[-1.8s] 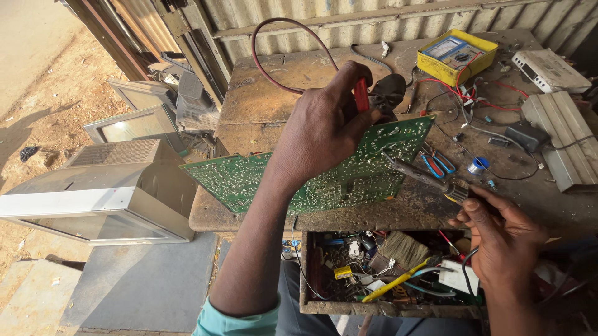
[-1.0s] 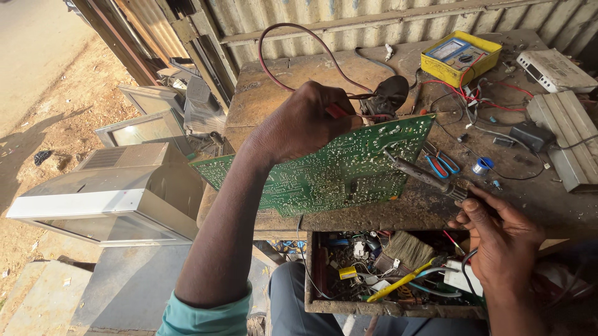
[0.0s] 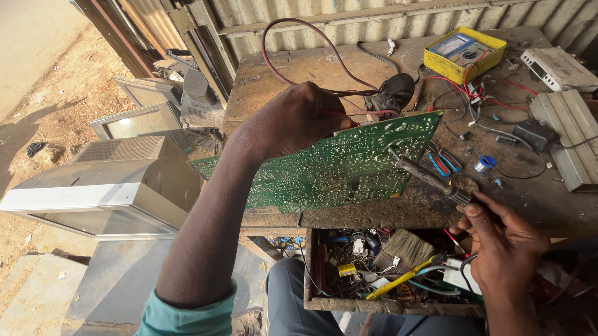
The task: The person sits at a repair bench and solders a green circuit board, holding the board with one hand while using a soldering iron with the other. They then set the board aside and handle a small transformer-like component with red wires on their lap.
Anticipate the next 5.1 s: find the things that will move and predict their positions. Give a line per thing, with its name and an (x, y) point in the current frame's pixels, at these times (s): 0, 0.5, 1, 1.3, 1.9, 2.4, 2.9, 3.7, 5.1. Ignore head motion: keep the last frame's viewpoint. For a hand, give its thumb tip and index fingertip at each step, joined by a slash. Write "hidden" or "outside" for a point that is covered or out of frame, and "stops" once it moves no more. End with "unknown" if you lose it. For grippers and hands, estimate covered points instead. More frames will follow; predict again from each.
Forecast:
green and brown circuit board: (322, 167) (320, 167) (319, 167) (321, 169) (346, 190) (313, 220) (322, 233) (319, 233) (320, 186)
soldering iron: (454, 191) (453, 196) (456, 202) (477, 207) (540, 165) (542, 258) (542, 270) (539, 268) (488, 221)
red-handled screwdriver: (336, 115) (346, 119) (351, 118) (347, 121) (358, 159) (364, 200) (371, 246) (380, 248) (342, 137)
flyback transformer with red wires: (387, 103) (387, 101) (385, 102) (386, 104) (401, 144) (424, 217) (428, 227) (426, 227) (389, 124)
left hand: (349, 123)/(344, 125) (354, 119)/(338, 123) (353, 111)/(339, 117) (350, 121)/(340, 120) (361, 163)/(348, 157) (347, 260)/(360, 232) (344, 280)/(354, 248) (361, 286)/(361, 262) (362, 148)/(341, 148)
right hand: (472, 211)/(476, 196) (472, 214)/(474, 200) (475, 219)/(475, 207) (510, 230)/(502, 226) (468, 209)/(497, 197) (471, 243)/(491, 250) (483, 253)/(494, 262) (472, 249)/(496, 262) (514, 240)/(518, 233)

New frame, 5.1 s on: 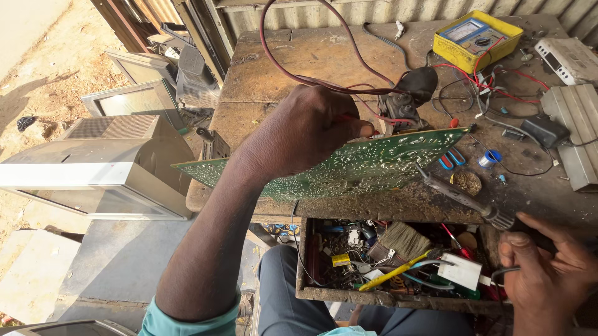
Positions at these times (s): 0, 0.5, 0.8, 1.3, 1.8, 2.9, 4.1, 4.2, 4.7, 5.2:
soldering iron: (492, 215) (480, 207) (472, 204) (452, 207) (454, 195) (443, 196) (499, 174) (503, 175) (504, 165) (496, 171)
flyback transformer with red wires: (402, 107) (398, 107) (397, 106) (395, 106) (392, 105) (393, 100) (391, 102) stops
left hand: (371, 132)/(347, 131) (371, 132)/(346, 130) (369, 133)/(345, 130) (368, 131)/(346, 130) (367, 130)/(348, 128) (366, 123)/(347, 123) (362, 124)/(350, 127) stops
right hand: (517, 236)/(523, 228) (498, 225)/(500, 215) (492, 222)/(495, 211) (465, 226)/(472, 211) (466, 211)/(472, 199) (450, 208)/(455, 191) (529, 194)/(532, 176) (531, 197)/(529, 181) (546, 186)/(538, 168) (520, 185)/(530, 168)

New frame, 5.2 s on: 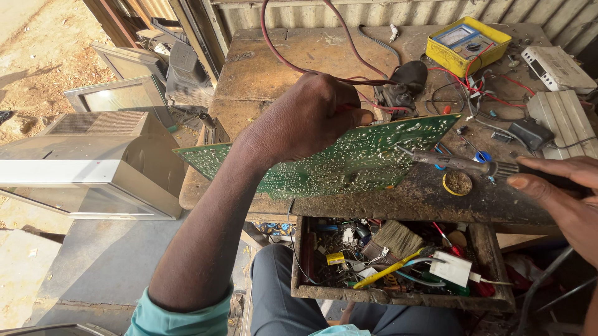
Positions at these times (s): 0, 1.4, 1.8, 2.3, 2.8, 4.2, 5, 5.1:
soldering iron: (491, 169) (483, 172) (482, 177) (478, 185) (475, 198) (467, 206) stops
red-handled screwdriver: (349, 107) hidden hidden (367, 123) stops
right hand: (515, 182)/(524, 165) (509, 181)/(515, 170) (508, 189)/(513, 175) (502, 201)/(513, 181) (494, 216)/(508, 194) (487, 228)/(489, 217) (487, 222)/(487, 211) (489, 222)/(489, 211)

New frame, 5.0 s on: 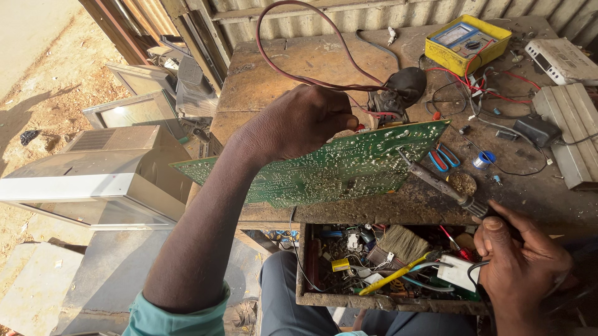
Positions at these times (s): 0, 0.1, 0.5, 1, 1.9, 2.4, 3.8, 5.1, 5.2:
green and brown circuit board: (313, 170) (313, 170) (313, 171) (313, 170) (316, 168) (318, 170) (320, 166) stops
soldering iron: (469, 203) (470, 203) (469, 204) (465, 188) (450, 201) (484, 179) (487, 177) (488, 181) (487, 182)
red-handled screwdriver: (359, 127) (359, 127) (360, 128) (360, 128) hidden hidden hidden (352, 114) (352, 112)
left hand: (357, 123)/(348, 125) (357, 122)/(349, 125) (358, 124)/(348, 126) (358, 124)/(345, 127) (362, 125)/(355, 123) (364, 126)/(355, 126) (366, 122)/(373, 120) (354, 125)/(363, 105) (355, 122)/(364, 98)
right hand: (489, 221)/(489, 210) (491, 220)/(490, 210) (489, 220)/(488, 210) (484, 201)/(491, 186) (465, 214)/(461, 196) (505, 192)/(507, 177) (520, 197)/(521, 175) (516, 200)/(521, 178) (513, 199)/(520, 177)

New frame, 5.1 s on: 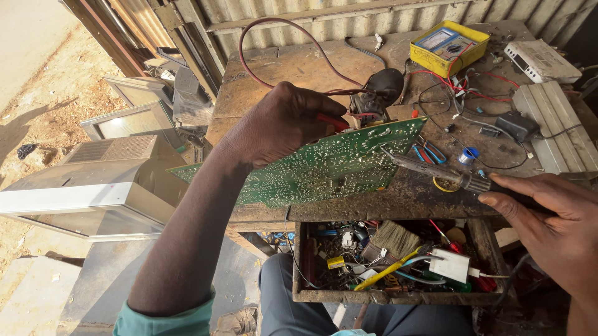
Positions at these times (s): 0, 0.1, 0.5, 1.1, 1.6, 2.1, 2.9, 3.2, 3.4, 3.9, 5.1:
green and brown circuit board: (308, 170) (307, 170) (307, 168) (307, 170) (308, 168) (306, 169) (310, 172) (310, 172) (310, 172) (310, 172) (299, 225)
soldering iron: (467, 181) (466, 182) (464, 181) (465, 184) (463, 183) (461, 185) (456, 200) outside outside outside hidden
red-handled screwdriver: (333, 121) (332, 120) (332, 121) (333, 121) (333, 122) (336, 122) (336, 116) (326, 105) (318, 105) (316, 90) (326, 254)
flyback transformer with red wires: (372, 101) (371, 100) (371, 100) (371, 101) (372, 101) (370, 101) hidden hidden hidden hidden (324, 130)
left hand: (335, 132)/(343, 113) (336, 130)/(344, 106) (343, 125)/(340, 118) (347, 124)/(329, 120) (335, 129)/(343, 120) (331, 124)/(331, 117) (336, 111)/(322, 119) (326, 104)/(313, 112) (313, 106)/(304, 113) (310, 103)/(299, 97) (317, 269)/(303, 257)
right hand: (494, 198)/(497, 176) (491, 197)/(496, 176) (488, 197)/(495, 174) (486, 199)/(493, 178) (486, 199)/(492, 180) (482, 200)/(489, 179) (487, 221)/(499, 204) (584, 264)/outside outside (593, 223)/outside (379, 289)/(373, 276)

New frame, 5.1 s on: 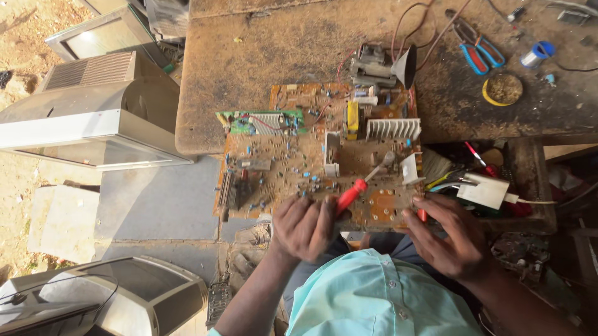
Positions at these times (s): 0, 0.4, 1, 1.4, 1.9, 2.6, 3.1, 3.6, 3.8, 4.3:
green and brown circuit board: (320, 157) (307, 111) (310, 115) stops
red-handled screwdriver: (355, 191) (312, 114) (243, 178) (252, 202) (240, 214) (234, 216) (274, 194) hidden hidden hidden
flyback transformer with red wires: (376, 69) (376, 69) (376, 69) (376, 69) (348, 23) (480, 77) (573, 115) (549, 202) (553, 222) (546, 210)
left hand: (344, 207)/(329, 197) (308, 136)/(296, 123) (239, 199)/(234, 191) (243, 218)/(243, 213) (233, 225)/(233, 221) (228, 235)/(228, 229) (250, 209)/(261, 196) (346, 172)/(321, 136) (352, 137)/(338, 104) (322, 158)/(313, 164)
right hand: (410, 222)/(407, 211) (383, 177)/(380, 153) unknown

